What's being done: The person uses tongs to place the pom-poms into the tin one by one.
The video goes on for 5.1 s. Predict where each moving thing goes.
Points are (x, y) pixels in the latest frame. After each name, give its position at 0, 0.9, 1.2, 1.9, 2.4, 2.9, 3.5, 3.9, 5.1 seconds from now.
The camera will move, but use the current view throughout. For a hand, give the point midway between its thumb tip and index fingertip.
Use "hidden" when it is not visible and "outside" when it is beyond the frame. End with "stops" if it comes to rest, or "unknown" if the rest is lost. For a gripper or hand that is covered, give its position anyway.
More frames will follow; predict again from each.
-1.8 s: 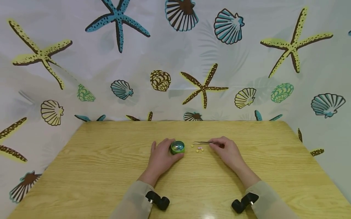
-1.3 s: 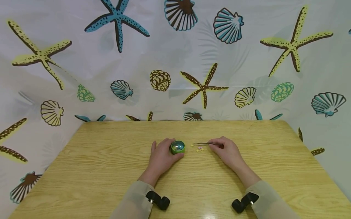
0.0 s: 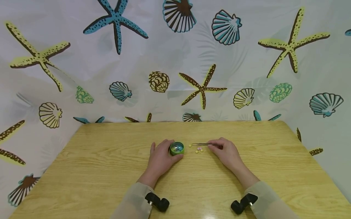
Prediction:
metal tweezers: (205, 144) (204, 144) (204, 144) (197, 141) (193, 144) (203, 141) (217, 144) (218, 146) (217, 148)
yellow pom-pom: (190, 145) (190, 145) (190, 145) (183, 142) hidden hidden hidden hidden hidden
right hand: (196, 141) (194, 141) (194, 141) (188, 138) (183, 141) (192, 139) (205, 141) (206, 142) (206, 145)

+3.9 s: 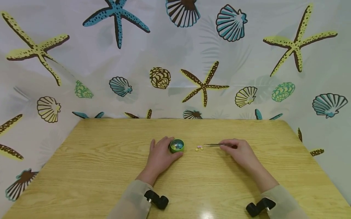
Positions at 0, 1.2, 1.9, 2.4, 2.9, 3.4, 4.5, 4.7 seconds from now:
metal tweezers: (218, 145) (218, 147) (220, 145) (220, 146) (222, 145) (221, 146) (214, 139) (206, 138)
pink pom-pom: (201, 147) (201, 147) (204, 146) (204, 147) (206, 149) (206, 148) (198, 140) (191, 138)
right hand: (206, 141) (207, 143) (208, 142) (207, 142) (209, 142) (210, 143) (203, 136) (196, 135)

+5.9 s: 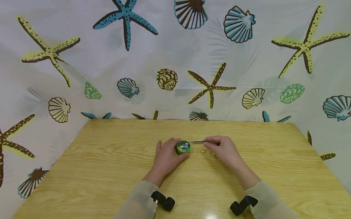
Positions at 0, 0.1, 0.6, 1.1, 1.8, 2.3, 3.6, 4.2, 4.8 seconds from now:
metal tweezers: (202, 142) (202, 142) (204, 140) (217, 140) (222, 144) (221, 146) (222, 146) (221, 146) (218, 142)
right hand: (192, 139) (192, 139) (195, 137) (205, 137) (210, 141) (209, 142) (209, 143) (210, 142) (207, 138)

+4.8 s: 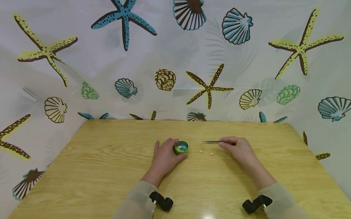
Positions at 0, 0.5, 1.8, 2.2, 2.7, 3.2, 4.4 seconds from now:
metal tweezers: (216, 142) (203, 141) (218, 147) (217, 149) (217, 150) (216, 150) (208, 144)
pink pom-pom: (201, 143) (187, 143) hidden hidden hidden hidden hidden
yellow pom-pom: (201, 151) (201, 151) (201, 151) (201, 151) (201, 151) (201, 151) (192, 145)
right hand: (205, 139) (194, 138) (207, 144) (206, 145) (206, 145) (206, 146) (199, 141)

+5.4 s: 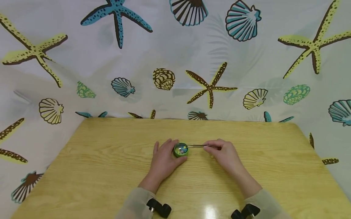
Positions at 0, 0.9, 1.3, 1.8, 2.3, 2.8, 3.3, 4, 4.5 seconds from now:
metal tweezers: (201, 146) (213, 147) (226, 153) (227, 154) (228, 154) (231, 152) (229, 154) stops
right hand: (192, 142) (203, 143) (214, 147) (215, 147) (215, 148) (219, 146) (218, 149) stops

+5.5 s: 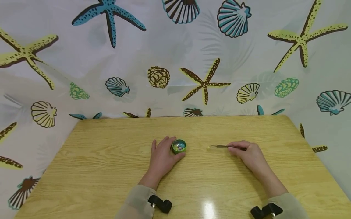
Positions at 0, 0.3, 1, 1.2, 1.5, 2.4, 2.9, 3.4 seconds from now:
metal tweezers: (225, 147) (219, 143) (201, 142) (199, 142) (198, 142) (210, 140) (222, 138) (232, 138)
yellow pom-pom: (209, 147) (203, 144) (184, 143) (183, 145) hidden hidden hidden hidden
right hand: (213, 142) (208, 139) (192, 138) (189, 138) (189, 138) (200, 136) (210, 135) (219, 135)

